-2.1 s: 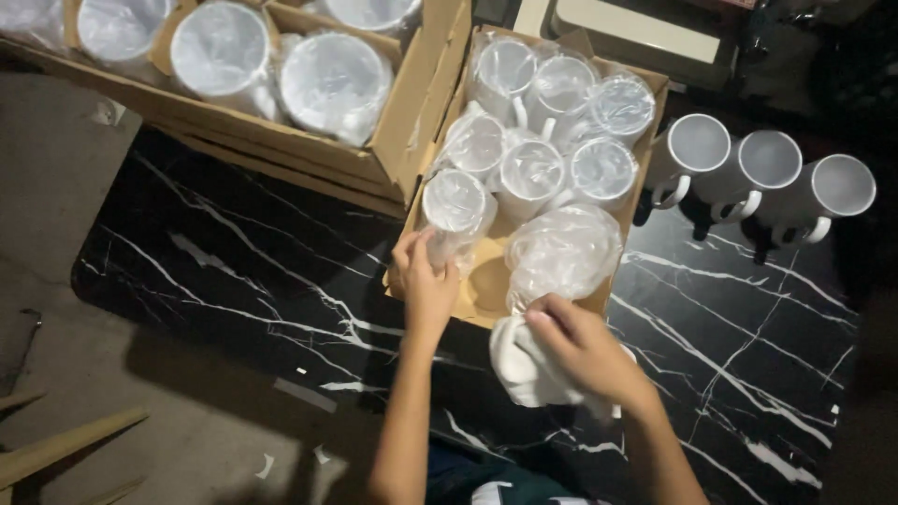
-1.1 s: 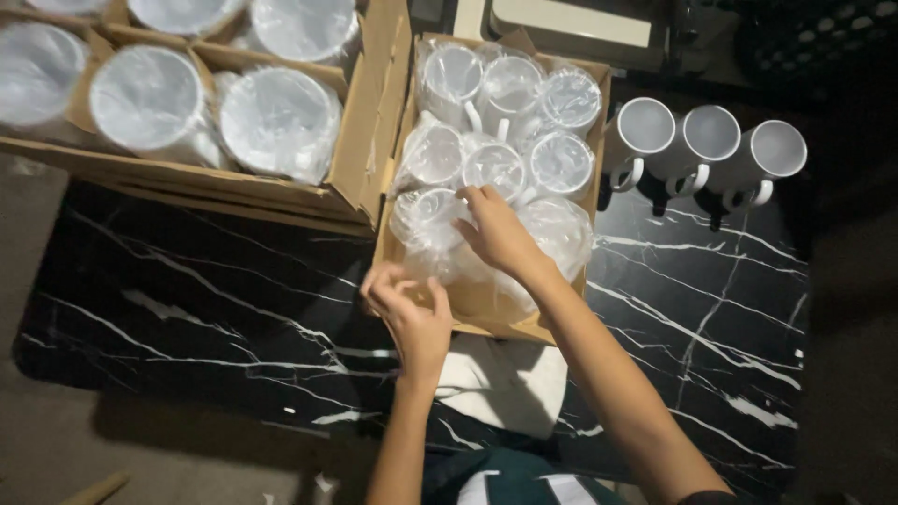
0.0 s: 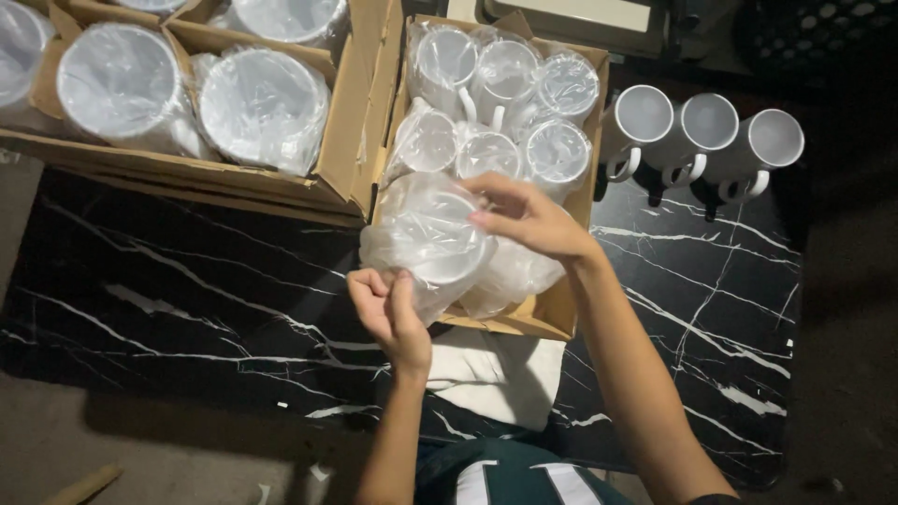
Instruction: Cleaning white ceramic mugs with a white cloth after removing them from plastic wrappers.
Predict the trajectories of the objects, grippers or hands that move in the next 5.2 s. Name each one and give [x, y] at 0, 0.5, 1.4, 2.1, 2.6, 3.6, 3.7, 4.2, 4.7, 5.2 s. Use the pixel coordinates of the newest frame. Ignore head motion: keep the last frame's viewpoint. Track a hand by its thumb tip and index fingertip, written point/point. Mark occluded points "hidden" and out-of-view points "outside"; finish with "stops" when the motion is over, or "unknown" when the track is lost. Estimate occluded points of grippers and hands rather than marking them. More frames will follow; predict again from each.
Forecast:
white cloth: [497, 375] [497, 375] [497, 375] [497, 375] [497, 375] [497, 375] [499, 376] [508, 403] [638, 360] [782, 349]
white ceramic mug: [438, 241] [408, 264] [425, 260] [421, 262] [421, 262] [421, 262] [421, 262] [420, 254] [451, 227] [685, 263]
clear plastic wrapper: [425, 245] [595, 194] [519, 292] [535, 294] [514, 260] hidden hidden hidden hidden hidden
bundle of crumpled plastic wrappers: [516, 274] [516, 274] [516, 274] [516, 274] [559, 245] [560, 263] [546, 286] stops
left hand: [400, 276]/[385, 291] [362, 272]/[347, 298] [411, 269]/[396, 268] [512, 321]/[521, 273] [497, 233]/[486, 219] [521, 277]/[514, 257] [525, 282]/[508, 271] [411, 285]/[389, 260] [455, 274]/[410, 275] [644, 325]/[612, 299]
right hand: [472, 220]/[459, 189] [723, 193]/[700, 172] [612, 252]/[613, 252] [558, 317]/[553, 274] [535, 276]/[533, 272] [495, 391]/[494, 363] [481, 387]/[490, 342] [551, 408]/[526, 370] [657, 363]/[670, 299] [715, 353]/[788, 217]

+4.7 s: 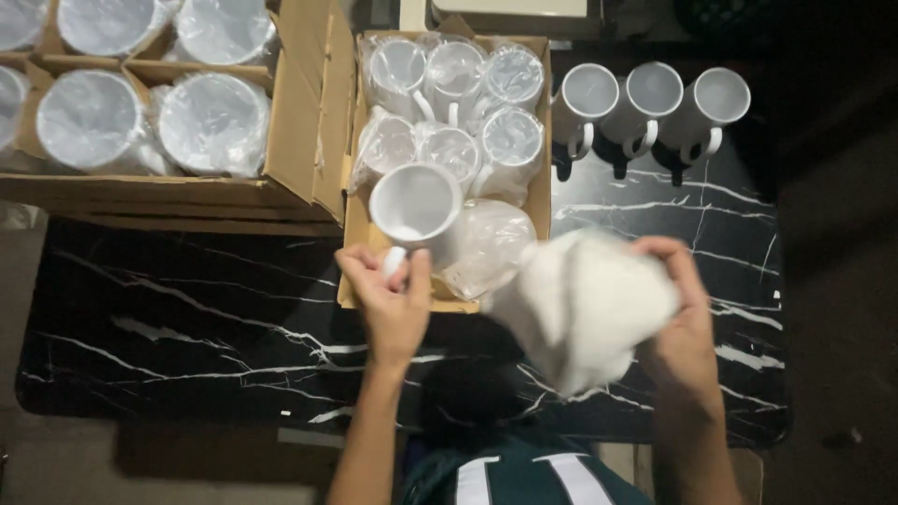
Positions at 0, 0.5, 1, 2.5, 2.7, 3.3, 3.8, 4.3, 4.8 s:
white cloth: [586, 306] [688, 266] [680, 183] [776, 202] [791, 228] [759, 220] [656, 281] [653, 341] [565, 356]
white ceramic mug: [417, 213] [619, 214] [605, 222] [630, 263] [630, 254] [579, 256] [594, 277] [613, 270] [602, 270]
left hand: [423, 254]/[382, 258] [588, 274]/[553, 252] [571, 240]/[566, 223] [614, 191]/[624, 218] [567, 219]/[606, 213] [527, 220]/[568, 213] [578, 258]/[580, 207] [610, 231]/[622, 216] [613, 232]/[632, 199]
right hand: [605, 308]/[613, 250] [638, 282]/[687, 153] [634, 264]/[656, 188] [700, 261]/[710, 226] [694, 270]/[716, 250] [668, 279]/[669, 260] [596, 363]/[603, 326] [564, 318]/[556, 290] [565, 367]/[550, 317]

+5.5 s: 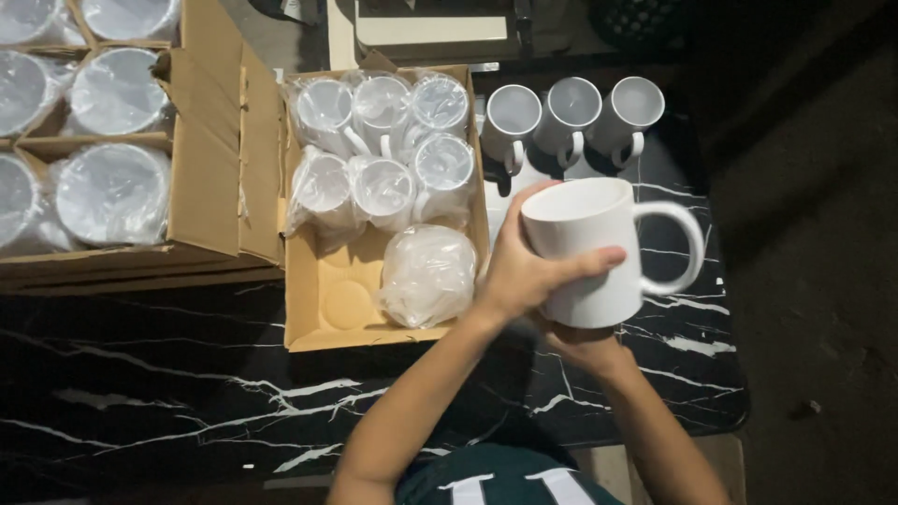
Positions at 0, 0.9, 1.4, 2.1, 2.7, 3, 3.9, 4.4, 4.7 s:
white cloth: hidden [468, 309] [609, 376] [630, 344] [713, 222] [702, 206] [713, 203] [533, 294] [495, 346]
white ceramic mug: [586, 252] [633, 264] [604, 258] [682, 244] [685, 152] [670, 142] [663, 117] stops
white ceramic mug: [443, 170] [443, 170] [443, 170] [443, 170] [443, 170] [443, 170] [443, 170] [443, 170] [416, 178]
clear plastic wrapper: [443, 175] [443, 175] [443, 175] [443, 175] [443, 175] [443, 175] [443, 175] [443, 175] [415, 185]
bundle of crumpled plastic wrappers: [427, 275] [427, 275] [427, 275] [427, 275] [427, 275] [427, 275] [427, 275] [406, 268] [351, 300]
left hand: [612, 268]/[543, 174] [596, 258]/[582, 259] [534, 232]/[549, 246] [597, 245]/[626, 251] [637, 205]/[654, 207] [645, 210]/[665, 200] [590, 266]/[582, 260] [399, 239]/[396, 233] [420, 273]/[422, 263]
right hand: [534, 318]/[540, 280] [568, 346]/[581, 278] [670, 283]/[599, 266] [668, 288]/[662, 275] [715, 162]/[713, 169] [698, 149]/[707, 151] [741, 183]/[745, 182] [542, 289]/[554, 268] [449, 222]/[436, 188]

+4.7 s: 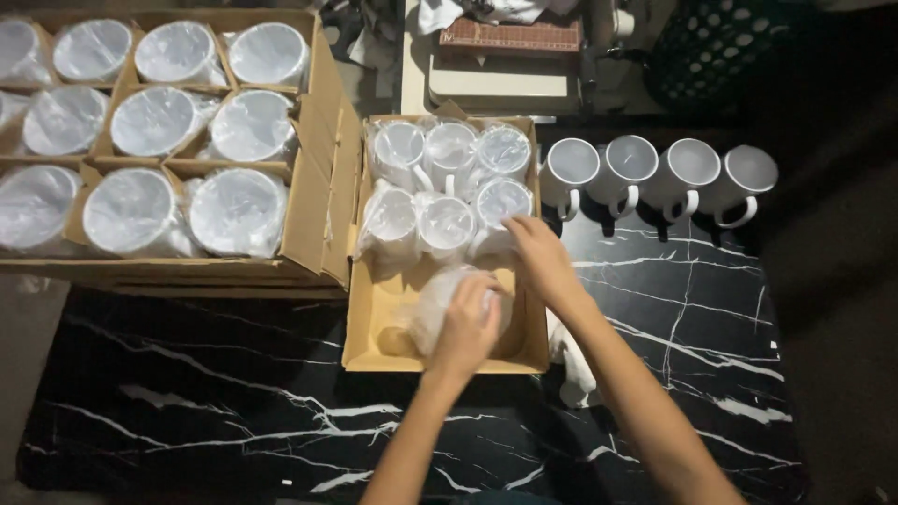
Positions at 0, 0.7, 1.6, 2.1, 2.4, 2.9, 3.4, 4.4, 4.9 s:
white ceramic mug: [501, 210] [492, 259] [564, 259] [549, 269] [549, 276] [503, 275] [412, 277] [402, 268] [391, 293]
clear plastic wrapper: [500, 216] [490, 264] [557, 267] [545, 274] [548, 276] [577, 261] [538, 273] [456, 296] [512, 293]
bundle of crumpled plastic wrappers: [452, 311] [472, 341] stops
left hand: [492, 296]/[495, 287] [460, 274]/[454, 264] [506, 226]/[498, 222] [496, 277]/[480, 274] [510, 279]/[490, 261] [460, 275]/[439, 233] [392, 286]/[364, 278] [421, 324]/[424, 287] [446, 332]/[434, 312]
right hand: [517, 252]/[509, 221] [497, 272]/[502, 262] [626, 249]/[572, 208] [597, 248]/[550, 240] [585, 264]/[557, 255] [599, 249]/[616, 231] [572, 241]/[589, 217] [475, 317]/[466, 296] [549, 321]/[550, 303]

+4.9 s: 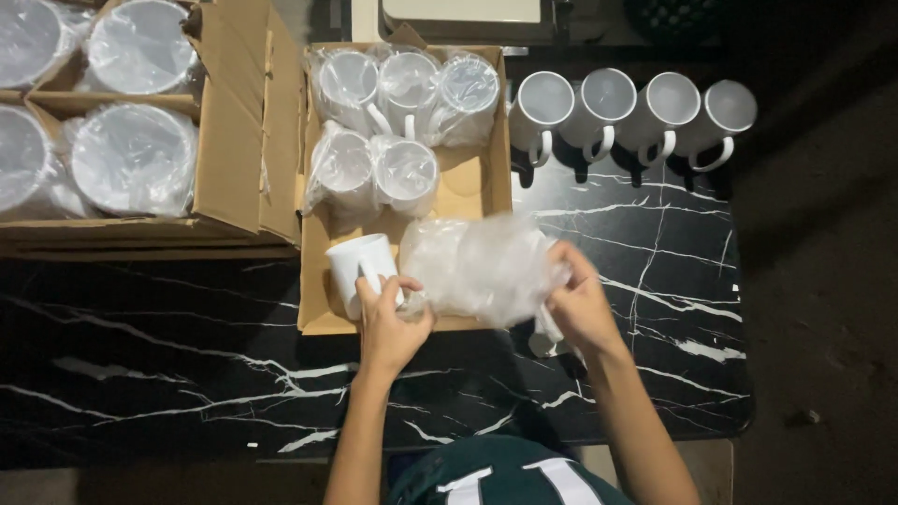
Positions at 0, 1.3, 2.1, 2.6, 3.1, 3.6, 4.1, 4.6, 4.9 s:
white cloth: [549, 325] [549, 325] [549, 325] [558, 287] [700, 296] [654, 366] [680, 371] [690, 359] [646, 348]
white ceramic mug: [363, 272] [406, 276] [388, 270] [405, 243] [558, 282] [665, 313] [656, 289] [659, 257] [641, 268]
clear plastic wrapper: [502, 269] [469, 261] hidden hidden hidden hidden hidden hidden hidden
bundle of crumpled plastic wrappers: [436, 262] [474, 256] [491, 264] stops
left hand: [429, 307]/[415, 286] [432, 292]/[428, 290] [427, 291]/[390, 274] [402, 287]/[358, 301] [566, 323]/[532, 320] [692, 350]/[704, 270] [638, 250]/[634, 218] [641, 265]/[616, 201] [628, 253]/[602, 229]
right hand: [540, 295]/[542, 275] [458, 310]/[470, 299] [451, 320]/[467, 259] [547, 313]/[564, 282] [664, 362]/[626, 335] [589, 359]/[582, 320] [597, 370]/[587, 338] [610, 331]/[615, 282] [575, 316]/[579, 282]

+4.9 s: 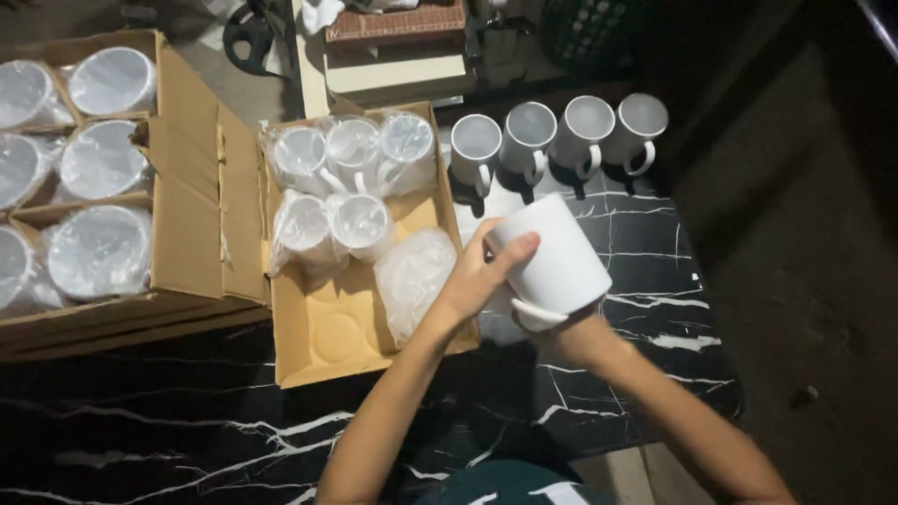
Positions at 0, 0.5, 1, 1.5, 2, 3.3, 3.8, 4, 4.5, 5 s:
white cloth: [537, 316] [566, 298] [641, 202] [652, 320] [650, 248] [567, 361] [556, 378] [593, 371] [579, 350] [556, 198]
white ceramic mug: [553, 255] [570, 240] [566, 246] [590, 272] [575, 278] [552, 290] [566, 293] [588, 294] [563, 279] [508, 221]
left hand: [528, 242]/[522, 229] [507, 238]/[522, 250] [552, 276]/[561, 297] [515, 254]/[518, 285] [508, 230]/[536, 235] [531, 257]/[533, 246] [509, 278]/[557, 239] [531, 260]/[551, 234] [523, 272]/[560, 268] [538, 325]/[540, 317]
right hand: [519, 313]/[514, 280] [547, 290]/[553, 273] [570, 285]/[624, 253] [633, 223]/[593, 225] [632, 262]/[601, 231] [527, 386]/[519, 371] [558, 367]/[548, 318] [536, 359]/[539, 349] [621, 285]/[575, 273] [507, 237]/[519, 234]

